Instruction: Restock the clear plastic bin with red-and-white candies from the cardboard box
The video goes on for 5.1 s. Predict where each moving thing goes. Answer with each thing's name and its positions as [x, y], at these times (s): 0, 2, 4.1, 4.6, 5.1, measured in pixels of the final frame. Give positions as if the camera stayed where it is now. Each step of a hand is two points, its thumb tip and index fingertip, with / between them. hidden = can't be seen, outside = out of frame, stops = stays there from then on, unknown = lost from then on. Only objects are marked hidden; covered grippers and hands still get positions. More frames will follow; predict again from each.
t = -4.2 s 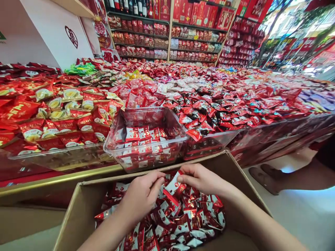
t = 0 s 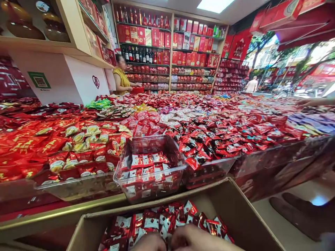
right hand: outside/[171, 248] [159, 155]/[162, 157] [168, 163]/[161, 157] [167, 163]/[159, 160] [160, 163]/[159, 161]

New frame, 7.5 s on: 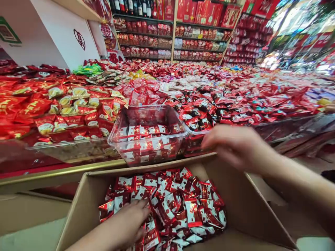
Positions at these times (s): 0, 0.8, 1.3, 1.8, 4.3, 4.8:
right hand: [215, 145]/[205, 149] [164, 192]/[168, 183] [160, 202]/[164, 188] [163, 180]/[165, 181] [144, 144]/[141, 138] [149, 181]/[148, 185]

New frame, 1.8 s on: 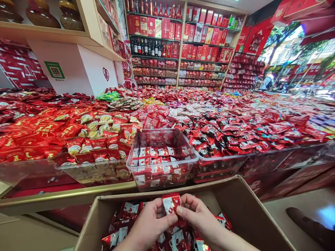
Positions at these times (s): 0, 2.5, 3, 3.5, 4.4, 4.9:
right hand: [177, 207]/[179, 209] [157, 166]/[154, 159] [168, 207]/[166, 212] unknown

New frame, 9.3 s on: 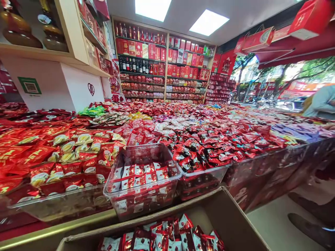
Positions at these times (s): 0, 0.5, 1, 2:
red-and-white candy packet: hidden hidden [163, 239] outside

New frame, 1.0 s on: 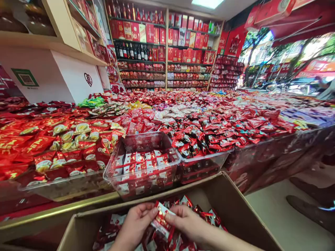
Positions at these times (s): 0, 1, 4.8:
red-and-white candy packet: [162, 218] [170, 234] hidden
left hand: [160, 212]/[159, 212] [167, 222]/[169, 218] unknown
right hand: [165, 220]/[165, 229] [179, 229]/[164, 222] unknown

